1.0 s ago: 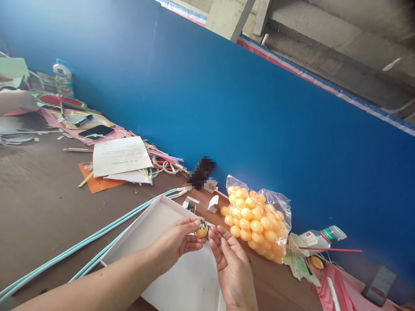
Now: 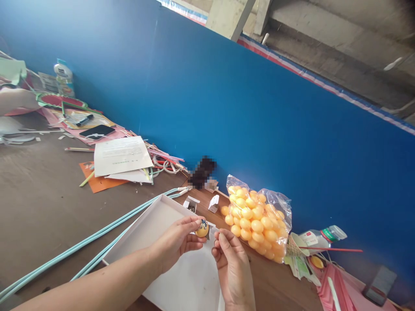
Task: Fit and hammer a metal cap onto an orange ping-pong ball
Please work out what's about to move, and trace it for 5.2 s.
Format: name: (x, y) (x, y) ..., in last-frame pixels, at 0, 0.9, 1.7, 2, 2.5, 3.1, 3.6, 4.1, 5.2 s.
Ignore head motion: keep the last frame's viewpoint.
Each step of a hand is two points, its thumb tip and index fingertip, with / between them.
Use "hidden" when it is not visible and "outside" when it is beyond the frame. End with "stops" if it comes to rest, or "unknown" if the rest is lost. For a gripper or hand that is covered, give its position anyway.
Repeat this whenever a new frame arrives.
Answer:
left hand: (201, 221)/(204, 220) (202, 222)/(205, 222) (202, 222)/(206, 223) (203, 222)/(206, 224) (203, 223)/(206, 224) (203, 223)/(206, 224) (204, 224)/(207, 224) (205, 229)/(210, 225) (206, 228)/(212, 225)
right hand: (223, 236)/(221, 231) (219, 235)/(219, 232) (225, 235)/(222, 229) (226, 236)/(222, 229) (224, 237)/(221, 236) (222, 236)/(221, 241) (220, 237)/(216, 236) (217, 237)/(214, 239) (217, 238)/(214, 239)

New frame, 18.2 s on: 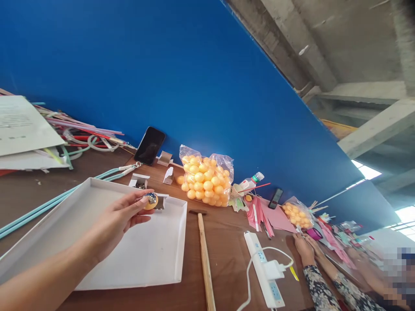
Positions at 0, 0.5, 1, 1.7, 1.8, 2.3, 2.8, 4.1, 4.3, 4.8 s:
orange ping-pong ball with silver cap: (150, 201) (152, 202) (137, 190) (144, 195) (144, 196) (146, 197) (145, 197) (146, 195) (145, 195) (140, 214)
small silver foil strip: (161, 202) (161, 202) (161, 202) (156, 196) (155, 199) hidden hidden (164, 197) (161, 193) (161, 201)
left hand: (149, 197)/(152, 191) (149, 199)/(153, 192) (135, 188)/(139, 182) (143, 191)/(146, 188) (144, 191)/(146, 188) (144, 194)/(146, 189) (144, 194)/(146, 190) (140, 190)/(151, 194) (140, 190)/(151, 193) (151, 197)/(155, 204)

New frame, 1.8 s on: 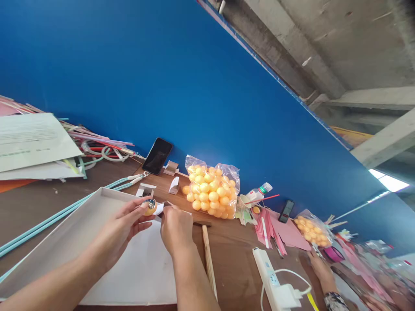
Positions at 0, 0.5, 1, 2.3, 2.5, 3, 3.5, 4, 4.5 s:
orange ping-pong ball with silver cap: (150, 207) (151, 208) (151, 208) (151, 206) (151, 206) (145, 226) (143, 218) (146, 218) (158, 213)
small silver foil strip: (160, 210) hidden hidden (169, 207) (166, 204) (166, 213) (164, 211) (163, 211) hidden
left hand: (150, 202)/(152, 198) (150, 205)/(152, 199) (150, 205)/(152, 200) (147, 201)/(156, 206) (146, 200)/(156, 204) (156, 209)/(160, 216) (161, 212)/(157, 216) (148, 201)/(160, 205) (163, 215)/(164, 206)
right hand: (166, 215)/(162, 218) (160, 216)/(159, 217) (160, 215)/(159, 216) (166, 215)/(161, 215) (169, 205)/(164, 208) (173, 206)/(170, 211) (167, 212)/(161, 214) (167, 212)/(164, 215) (171, 214)/(169, 215)

